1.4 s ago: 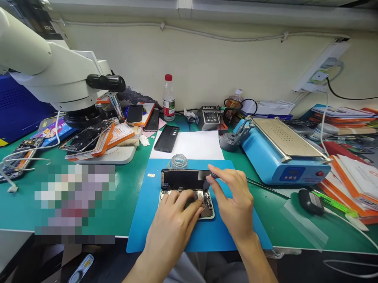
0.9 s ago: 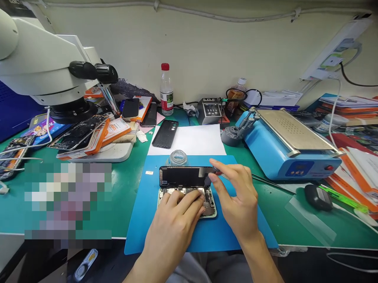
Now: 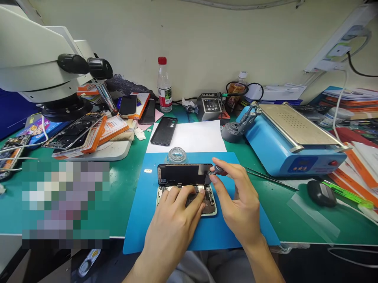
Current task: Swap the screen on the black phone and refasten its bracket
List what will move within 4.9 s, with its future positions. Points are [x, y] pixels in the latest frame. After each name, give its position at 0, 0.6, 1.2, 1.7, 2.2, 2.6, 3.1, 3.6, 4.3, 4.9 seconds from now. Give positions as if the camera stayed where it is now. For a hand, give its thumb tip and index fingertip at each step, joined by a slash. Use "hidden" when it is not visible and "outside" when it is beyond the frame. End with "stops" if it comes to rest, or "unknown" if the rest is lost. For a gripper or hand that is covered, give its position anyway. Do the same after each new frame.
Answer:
gray precision screwdriver: [214, 172] [218, 173] [229, 177] [219, 182] [219, 181] [218, 181] [226, 177] [217, 174] [214, 175] [223, 179]
right hand: [215, 177]/[214, 161] [220, 176]/[222, 159] [237, 170]/[240, 158] [224, 171]/[221, 159] [224, 170]/[221, 159] [224, 171]/[220, 159] [231, 172]/[231, 156] [221, 173]/[219, 156] [212, 176]/[210, 157] [228, 171]/[229, 155]

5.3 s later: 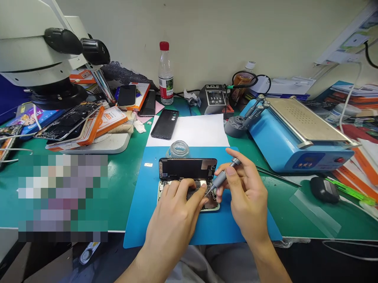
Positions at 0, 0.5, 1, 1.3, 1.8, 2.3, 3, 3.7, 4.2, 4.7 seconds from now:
gray precision screwdriver: [223, 176] [223, 177] [223, 177] [223, 176] [223, 176] [223, 176] [215, 169] [213, 170] [210, 170] [207, 169]
right hand: [228, 166]/[226, 150] [231, 167]/[228, 151] [229, 168]/[226, 151] [230, 168]/[226, 151] [230, 168]/[226, 152] [229, 168]/[226, 152] [219, 170]/[222, 150] [214, 169]/[216, 151] [211, 170]/[211, 150] [212, 167]/[207, 149]

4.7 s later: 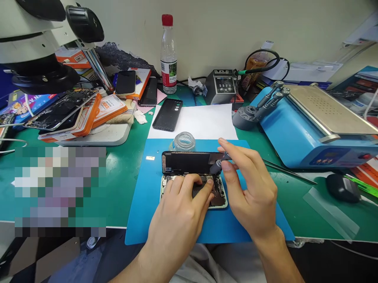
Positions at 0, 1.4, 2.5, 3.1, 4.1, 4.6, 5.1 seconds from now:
gray precision screwdriver: [218, 165] [217, 164] [242, 180] [241, 181] [241, 179] [237, 165] [230, 165]
right hand: [224, 163]/[220, 142] [223, 161]/[216, 143] [241, 178]/[254, 153] [241, 178]/[254, 153] [242, 177]/[255, 151] [234, 166]/[255, 140] [225, 165]/[239, 140]

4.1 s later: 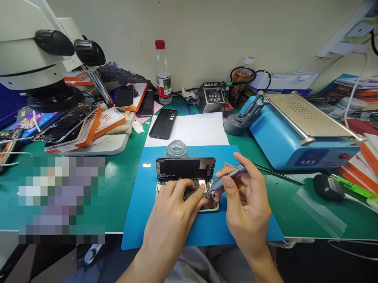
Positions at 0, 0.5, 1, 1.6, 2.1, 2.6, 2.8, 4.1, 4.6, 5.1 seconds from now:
gray precision screwdriver: [224, 180] [220, 168] [215, 168] [208, 170] [210, 169] [225, 173] [250, 176] [143, 144] [154, 132] [233, 180]
left hand: [201, 198]/[206, 185] [199, 197]/[205, 184] [199, 197]/[204, 184] [199, 196]/[204, 184] [199, 196]/[205, 184] [202, 197]/[206, 187] [204, 198]/[207, 187] [138, 163]/[145, 161] [137, 167]/[142, 153] [199, 201]/[203, 187]
right hand: [225, 179]/[234, 155] [220, 169]/[231, 145] [212, 169]/[220, 146] [213, 169]/[206, 150] [216, 166]/[210, 151] [234, 167]/[234, 150] [256, 168]/[257, 149] [149, 142]/[137, 144] [155, 118]/[159, 109] [238, 180]/[246, 151]

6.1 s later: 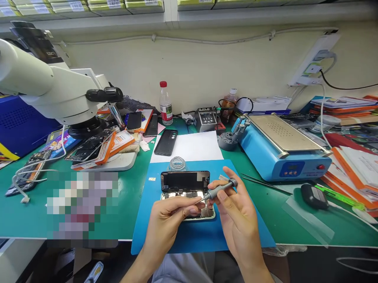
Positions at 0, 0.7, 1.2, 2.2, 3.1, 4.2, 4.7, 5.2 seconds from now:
gray precision screwdriver: [217, 191] [215, 191] [214, 192] [213, 196] [217, 195] [218, 197] [225, 194] [217, 186]
left hand: [199, 205]/[200, 199] [197, 205]/[200, 200] [196, 204]/[200, 199] [194, 207]/[200, 203] [195, 208]/[200, 203] [197, 211]/[204, 206] [191, 203]/[198, 199] [179, 206]/[187, 201]
right hand: [223, 188]/[225, 168] [219, 188]/[223, 168] [218, 189]/[222, 170] [217, 192]/[221, 174] [220, 193]/[225, 175] [222, 194]/[226, 175] [231, 190]/[231, 173] [212, 189]/[219, 174]

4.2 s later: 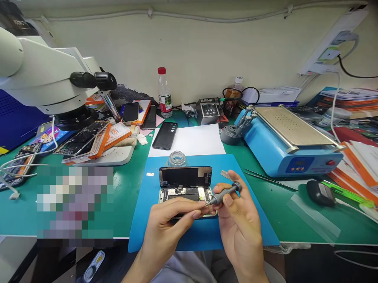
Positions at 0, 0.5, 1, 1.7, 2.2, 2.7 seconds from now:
gray precision screwdriver: [223, 195] [230, 192] [222, 184] [214, 182] [208, 184] [212, 190]
left hand: [200, 210]/[207, 206] [193, 202]/[200, 197] [179, 204]/[188, 199] [181, 203]/[189, 201] [181, 203]/[189, 200] [182, 206]/[186, 200]
right hand: [227, 193]/[231, 172] [237, 188]/[237, 169] [216, 187]/[224, 171] [210, 185]/[216, 167] [214, 184]/[207, 170] [218, 185]/[209, 173]

